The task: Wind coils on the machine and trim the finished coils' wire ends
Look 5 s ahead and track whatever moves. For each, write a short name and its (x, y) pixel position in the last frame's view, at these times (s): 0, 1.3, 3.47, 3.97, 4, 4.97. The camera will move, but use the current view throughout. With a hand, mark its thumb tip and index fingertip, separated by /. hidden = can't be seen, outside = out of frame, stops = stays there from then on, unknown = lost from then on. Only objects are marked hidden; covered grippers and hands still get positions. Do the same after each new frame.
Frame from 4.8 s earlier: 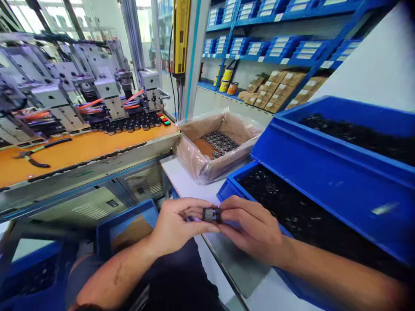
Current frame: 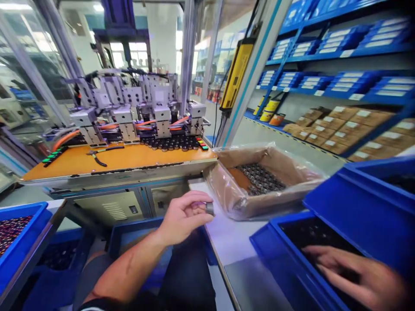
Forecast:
metal stator core ring: (209, 208) (250, 260) (210, 229) (205, 225) (207, 226) (252, 259)
left hand: (218, 221)/(216, 204) (260, 289)/(255, 251) (224, 246)/(219, 226) (216, 243)/(212, 220) (216, 243)/(213, 220) (268, 287)/(260, 252)
right hand: (308, 263)/(306, 263) (266, 275)/(264, 266) unknown

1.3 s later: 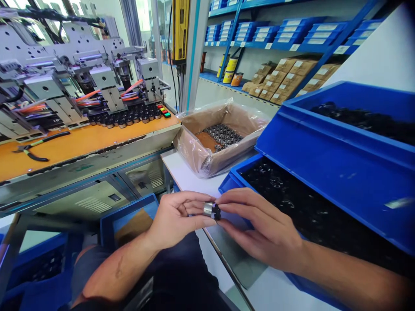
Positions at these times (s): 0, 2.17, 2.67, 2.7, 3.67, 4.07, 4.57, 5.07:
metal stator core ring: (209, 209) (174, 195) (169, 193) (170, 193) (211, 207) (212, 213) (218, 222) (216, 210)
left hand: (217, 230)/(212, 200) (186, 206)/(183, 189) (180, 205)/(176, 186) (179, 205)/(176, 186) (224, 225)/(217, 199) (226, 233)/(219, 204) (225, 232)/(225, 213) (210, 212)/(220, 194)

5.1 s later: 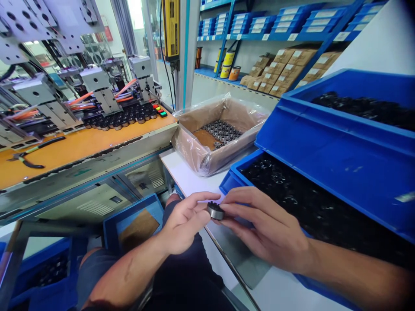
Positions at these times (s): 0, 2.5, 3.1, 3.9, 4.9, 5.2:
metal stator core ring: hidden (212, 136) (187, 212) (194, 222) (191, 204) (190, 200)
black plastic end cap: hidden hidden (196, 217) (199, 225) hidden hidden
left hand: (210, 216)/(219, 196) (217, 142)/(212, 140) (196, 233)/(195, 205) (207, 245)/(203, 212) unknown
right hand: (227, 219)/(221, 211) (261, 176)/(256, 180) (204, 214)/(196, 212) (208, 225)/(194, 223) (225, 194)/(224, 180) outside

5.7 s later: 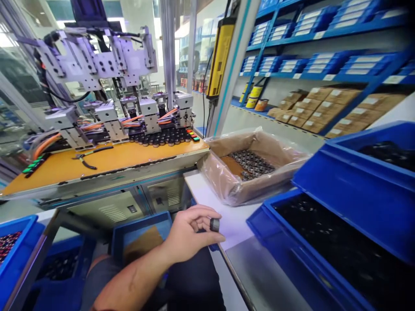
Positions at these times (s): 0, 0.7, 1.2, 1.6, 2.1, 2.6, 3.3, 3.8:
metal stator core ring: (215, 225) (238, 241) (244, 251) (246, 257) (252, 267) (253, 251) (248, 246) (163, 147)
black plastic end cap: hidden (249, 249) (253, 254) (253, 261) hidden hidden hidden hidden
left hand: (230, 243)/(223, 221) (254, 265)/(245, 234) (263, 279)/(251, 242) (263, 287)/(252, 248) (263, 284)/(257, 260) (260, 269)/(259, 237) (242, 245)/(244, 231) (163, 148)/(163, 146)

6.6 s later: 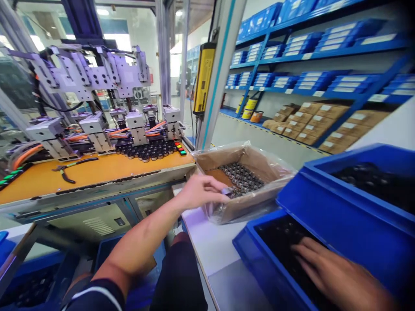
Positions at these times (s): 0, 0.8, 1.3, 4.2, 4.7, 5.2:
metal stator core ring: (226, 193) (191, 275) (206, 290) (175, 250) (176, 248) (191, 260)
black plastic end cap: hidden (206, 281) (212, 296) hidden hidden hidden
left hand: (233, 201)/(227, 195) (199, 301)/(199, 268) outside/(212, 279) (183, 269)/(181, 244) (185, 269)/(184, 242) (200, 295)/(200, 251)

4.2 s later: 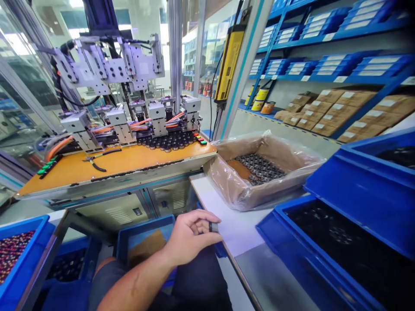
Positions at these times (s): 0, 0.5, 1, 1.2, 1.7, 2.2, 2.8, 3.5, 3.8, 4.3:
metal stator core ring: (214, 227) (213, 226) (236, 233) (243, 246) (245, 248) (245, 247) (193, 265) (109, 225) (114, 207) (154, 155)
black plastic end cap: hidden hidden (291, 239) (256, 255) (253, 251) (253, 251) hidden hidden hidden hidden
left hand: (226, 242)/(218, 223) (227, 242)/(219, 222) (252, 261)/(242, 227) (257, 275)/(249, 241) (259, 275)/(252, 240) (262, 275)/(251, 240) (196, 277)/(203, 260) (97, 229)/(124, 205) (117, 212)/(119, 201) (129, 216)/(126, 207)

